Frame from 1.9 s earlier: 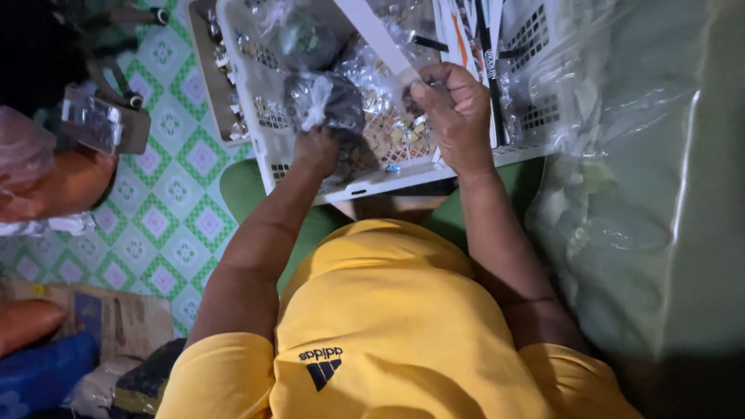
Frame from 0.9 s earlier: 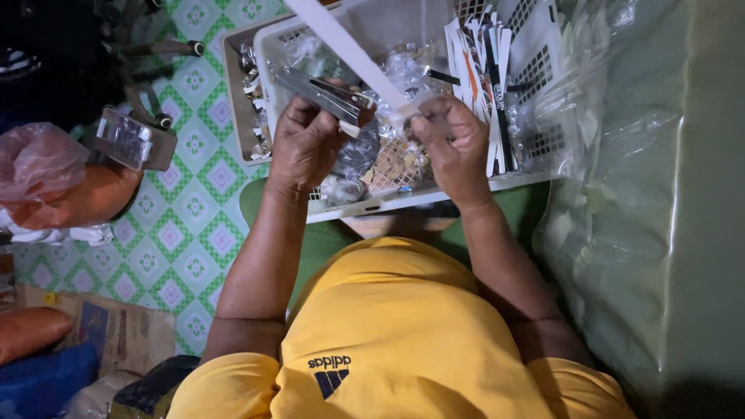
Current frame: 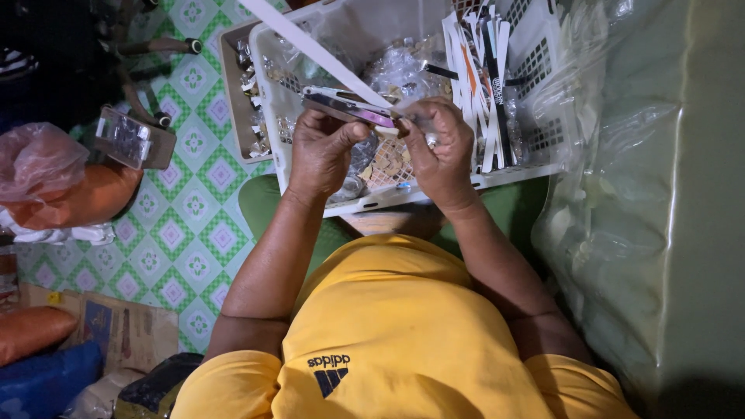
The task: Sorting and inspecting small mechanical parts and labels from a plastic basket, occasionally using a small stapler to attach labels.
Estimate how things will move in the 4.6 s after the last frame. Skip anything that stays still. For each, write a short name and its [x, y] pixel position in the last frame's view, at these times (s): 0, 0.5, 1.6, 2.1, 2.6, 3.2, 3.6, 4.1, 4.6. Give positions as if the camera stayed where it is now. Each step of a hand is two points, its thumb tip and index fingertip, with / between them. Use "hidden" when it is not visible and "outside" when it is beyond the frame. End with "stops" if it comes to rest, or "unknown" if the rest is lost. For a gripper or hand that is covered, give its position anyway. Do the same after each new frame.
long white cardboard strip: [310, 48] [194, 69] [255, 52] [320, 49] [386, 48] [441, 57] [489, 57] [508, 53] [513, 53]
small metal stapler: [349, 109] [352, 112] [346, 114] [340, 106] [341, 146] hidden hidden hidden hidden
small clear packet of dark pieces: [419, 127] [419, 127] [410, 132] [404, 126] [417, 120] [446, 116] [470, 103] [482, 103] [490, 96]
left hand: [365, 133]/[348, 118] [373, 131]/[360, 106] [362, 132]/[355, 116] [359, 126]/[344, 113] [345, 153]/[338, 141] [338, 174]/[338, 171] [363, 159]/[361, 156] [417, 118]/[414, 132] [415, 127]/[416, 126]
right hand: [403, 119]/[401, 113] [404, 120]/[404, 116] [385, 139]/[395, 117] [394, 123]/[395, 104] [420, 111]/[421, 97] [452, 105]/[457, 92] [480, 100]/[494, 89] [493, 99]/[504, 87] [500, 93]/[513, 80]

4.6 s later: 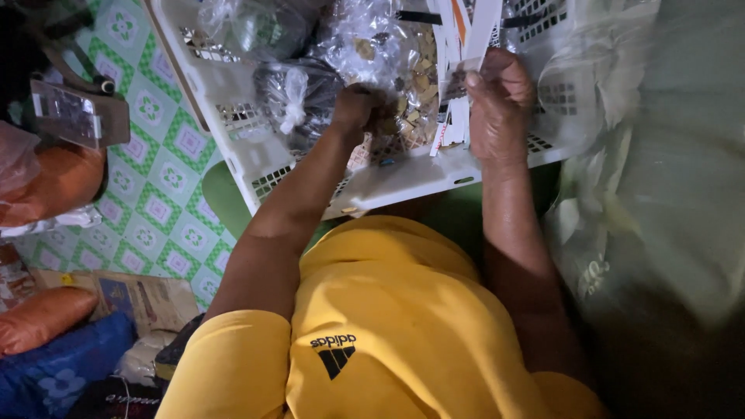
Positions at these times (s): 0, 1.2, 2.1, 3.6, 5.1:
long white cardboard strip: [483, 26] [478, 31] [480, 24] [461, 39] [226, 77]
small clear packet of dark pieces: [458, 86] [454, 82] [456, 76] [444, 90] [340, 169]
small clear packet of dark pieces: hidden hidden hidden [335, 95] [302, 181]
left hand: [381, 97]/[382, 94] [321, 131]/[327, 123] [378, 67]/[380, 64] [322, 85]/[325, 81] [303, 169]/[298, 163]
right hand: [470, 81]/[485, 63] [466, 78]/[482, 56] [468, 75]/[483, 53] [454, 84]/[472, 58] [339, 157]/[333, 141]

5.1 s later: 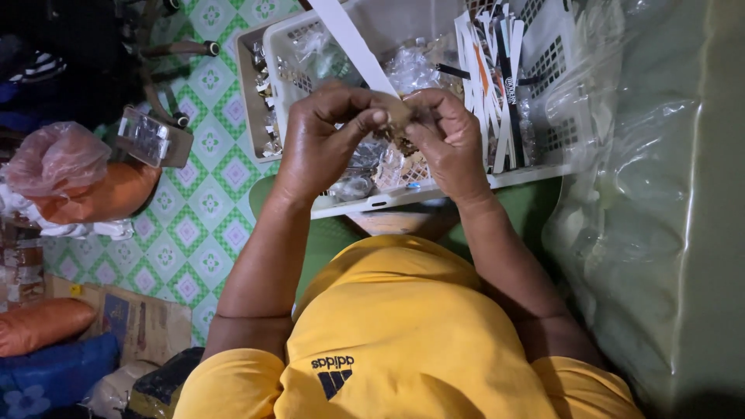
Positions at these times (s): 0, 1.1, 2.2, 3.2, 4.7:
long white cardboard strip: [348, 38] [355, 46] [335, 39] [337, 45] [397, 60]
small clear packet of dark pieces: [382, 126] [374, 127] [389, 122] [395, 118] [420, 126]
left hand: [386, 114]/[382, 111] [371, 117]/[379, 101] [376, 103]/[348, 80] [378, 107]/[349, 54] [349, 175]/[352, 165]
right hand: [406, 127]/[407, 109] [405, 125]/[408, 102] [403, 129]/[404, 103] [419, 126]/[407, 112] [434, 119]/[434, 109]

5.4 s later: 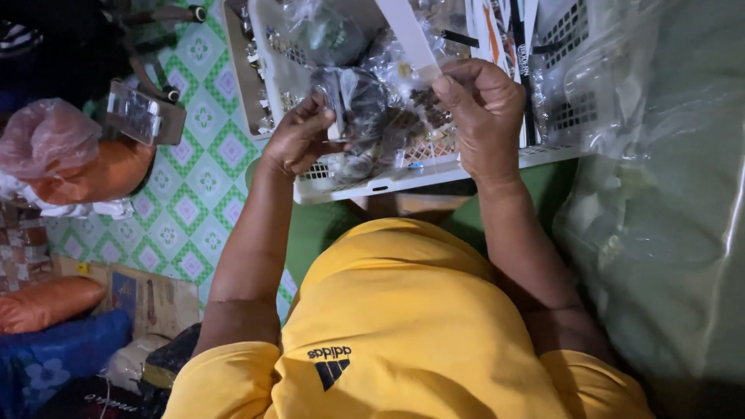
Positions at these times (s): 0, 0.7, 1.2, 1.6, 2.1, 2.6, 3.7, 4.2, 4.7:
long white cardboard strip: [406, 30] [357, 24] [335, 23] [322, 22] [318, 20] [283, 21] [181, 31] [189, 38] [300, 29]
small metal stapler: [334, 107] [326, 81] [340, 84] [334, 86] [346, 82] [354, 97] [357, 109] [354, 108] [348, 101]
small clear packet of dark pieces: [426, 99] [407, 103] [407, 104] [408, 104] [416, 108] [421, 113] [421, 123] [419, 121] [410, 112]
left hand: [329, 115]/[326, 101] [340, 96]/[329, 86] [366, 108]/[350, 102] [364, 112]/[346, 99] [375, 100]/[351, 91] [387, 126]/[371, 111] [383, 130]/[378, 98] [382, 130]/[380, 117] [369, 130]/[361, 114]
right hand: [440, 87]/[445, 76] [422, 91]/[420, 91] [419, 91]/[417, 94] [415, 90]/[415, 95] [417, 94]/[410, 94] [409, 96]/[407, 98] [386, 139]/[404, 99] [386, 128]/[398, 102] [386, 143]/[393, 80]

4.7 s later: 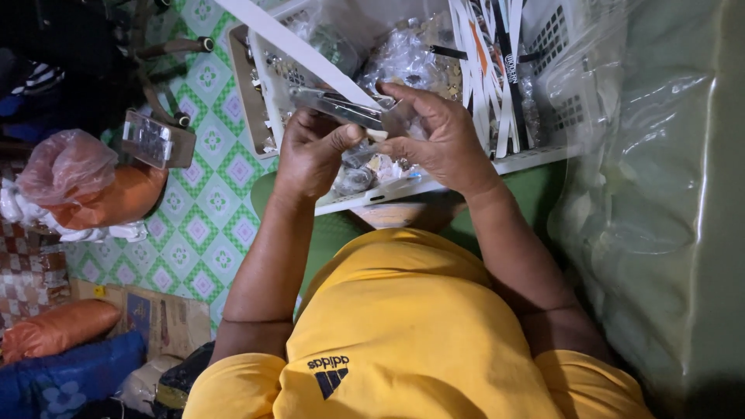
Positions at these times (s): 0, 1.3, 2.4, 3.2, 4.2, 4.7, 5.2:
long white cardboard strip: [291, 47] [468, 51] hidden [496, 59] [511, 30] [510, 39] [514, 37]
small metal stapler: [340, 112] [359, 166] hidden hidden hidden hidden hidden
small clear packet of dark pieces: [399, 119] [467, 107] [472, 98] [475, 101] [484, 91] stops
left hand: [361, 138]/[353, 123] [366, 173]/[353, 156] [292, 195]/[307, 191] [399, 213]/[409, 212] [427, 85]/[402, 61] [412, 75]/[408, 75] [402, 70]/[400, 67]
right hand: [378, 149]/[382, 89] [474, 87]/[480, 82] [486, 82]/[490, 73] [487, 88]/[495, 84] [500, 76]/[509, 71] stops

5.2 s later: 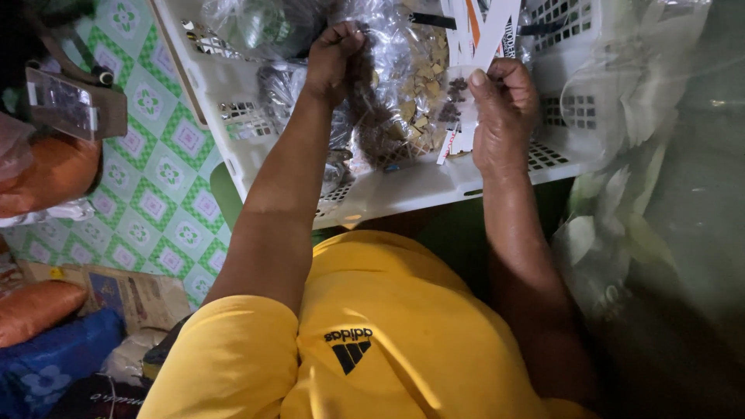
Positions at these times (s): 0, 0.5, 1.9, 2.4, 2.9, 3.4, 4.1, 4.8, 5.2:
long white cardboard strip: [495, 29] [501, 29] [301, 93] [368, 99] [350, 119] [291, 131] [275, 158] [293, 148] [296, 143]
small clear packet of dark pieces: [364, 61] [362, 63] [315, 224] [327, 218] [356, 234] [357, 220] [356, 238] [359, 235] [362, 225]
left hand: [357, 37]/[354, 35] [357, 39]/[358, 33] [310, 219]/[300, 211] [315, 210]/[305, 207] [345, 243]/[336, 238] [336, 212]/[326, 191] [334, 213]/[323, 222] [339, 212]/[331, 220] [335, 210]/[332, 214]
right hand: [477, 79]/[488, 75] [478, 89]/[490, 81] [322, 218]/[329, 210] [353, 211]/[352, 200] [369, 204]/[376, 169] [369, 209]/[354, 200] [367, 238]/[357, 203] [368, 213]/[376, 205] [364, 217]/[361, 195]

